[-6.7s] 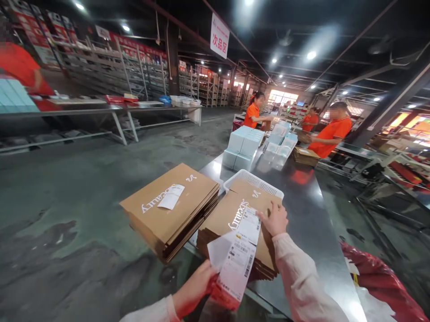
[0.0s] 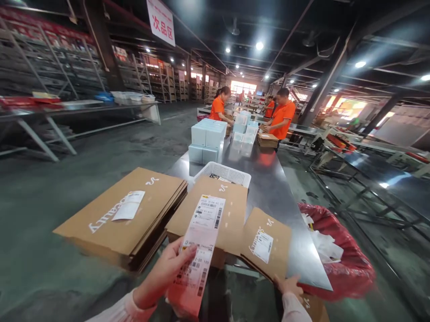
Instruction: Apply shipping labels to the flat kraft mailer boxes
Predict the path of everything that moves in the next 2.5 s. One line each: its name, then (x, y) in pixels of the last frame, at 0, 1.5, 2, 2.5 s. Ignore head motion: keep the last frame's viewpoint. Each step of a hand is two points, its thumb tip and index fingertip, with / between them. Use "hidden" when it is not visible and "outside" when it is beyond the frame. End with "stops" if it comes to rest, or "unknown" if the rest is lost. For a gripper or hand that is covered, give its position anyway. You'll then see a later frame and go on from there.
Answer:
strip of shipping labels: (197, 255) (181, 250) (195, 227) (216, 279)
flat kraft mailer box: (216, 211) (216, 211) (235, 207) (274, 248)
white shipping label: (207, 219) (214, 210) (228, 213) (269, 249)
white shipping label: hidden (190, 208) (200, 177) (238, 239)
left hand: (200, 245)/(204, 246) (182, 224)/(191, 229) (199, 192)/(204, 195) (217, 251)/(220, 249)
right hand: (274, 264)/(286, 266) (198, 246)/(194, 228) (248, 224)/(252, 217) (239, 254)/(240, 238)

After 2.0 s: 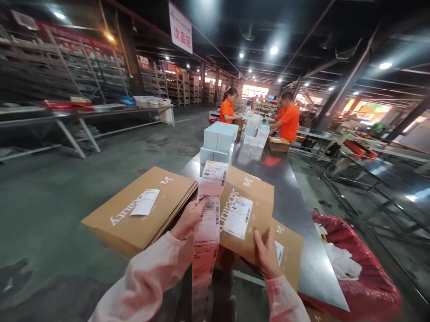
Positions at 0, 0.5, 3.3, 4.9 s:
strip of shipping labels: (207, 228) (226, 284) (224, 259) hidden
flat kraft mailer box: (246, 211) (287, 258) hidden hidden
flat kraft mailer box: hidden (219, 210) (282, 257) (284, 251)
white shipping label: (238, 216) (281, 259) hidden hidden
white shipping label: (213, 179) (249, 245) (277, 259) (277, 255)
white shipping label: hidden hidden (232, 228) (224, 216)
left hand: (212, 194)/(216, 197) (228, 255)/(230, 254) (225, 248)/(226, 249) unknown
right hand: (258, 230)/(263, 223) (250, 260)/(251, 244) (277, 265)/(283, 252) unknown

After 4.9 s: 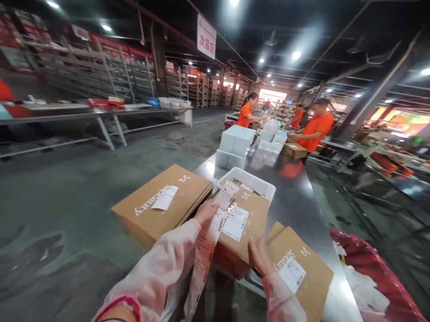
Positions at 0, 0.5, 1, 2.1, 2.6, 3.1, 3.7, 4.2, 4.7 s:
strip of shipping labels: hidden (233, 238) (228, 277) hidden (224, 229) (220, 278) (215, 267) (221, 247) (228, 226)
flat kraft mailer box: hidden (309, 264) (303, 272) (303, 272) hidden hidden hidden hidden hidden
flat kraft mailer box: hidden (236, 218) (236, 218) (240, 220) (261, 236) (295, 263) (295, 263) (295, 263) hidden
flat kraft mailer box: hidden hidden hidden hidden (234, 215) (234, 215) (234, 215) (238, 223) (283, 228)
white shipping label: (235, 223) (309, 272) (300, 285) (300, 285) hidden hidden hidden hidden hidden
white shipping label: hidden (241, 211) (235, 258) (234, 224) (255, 239) (290, 265) (290, 265) (290, 265) hidden
white shipping label: hidden hidden hidden hidden (233, 200) (233, 250) (231, 221) (230, 223) (278, 241)

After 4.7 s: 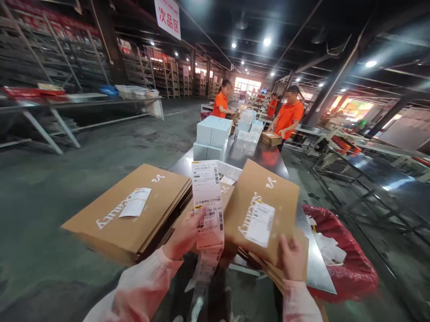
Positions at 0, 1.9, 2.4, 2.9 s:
strip of shipping labels: (209, 219) hidden (221, 245) (207, 268)
flat kraft mailer box: (263, 211) (279, 246) hidden hidden
flat kraft mailer box: (225, 199) hidden (278, 247) (277, 248)
white shipping label: (259, 224) (271, 247) hidden hidden
white shipping label: (206, 182) (217, 217) (277, 248) (271, 257)
white shipping label: hidden hidden (230, 213) (215, 250)

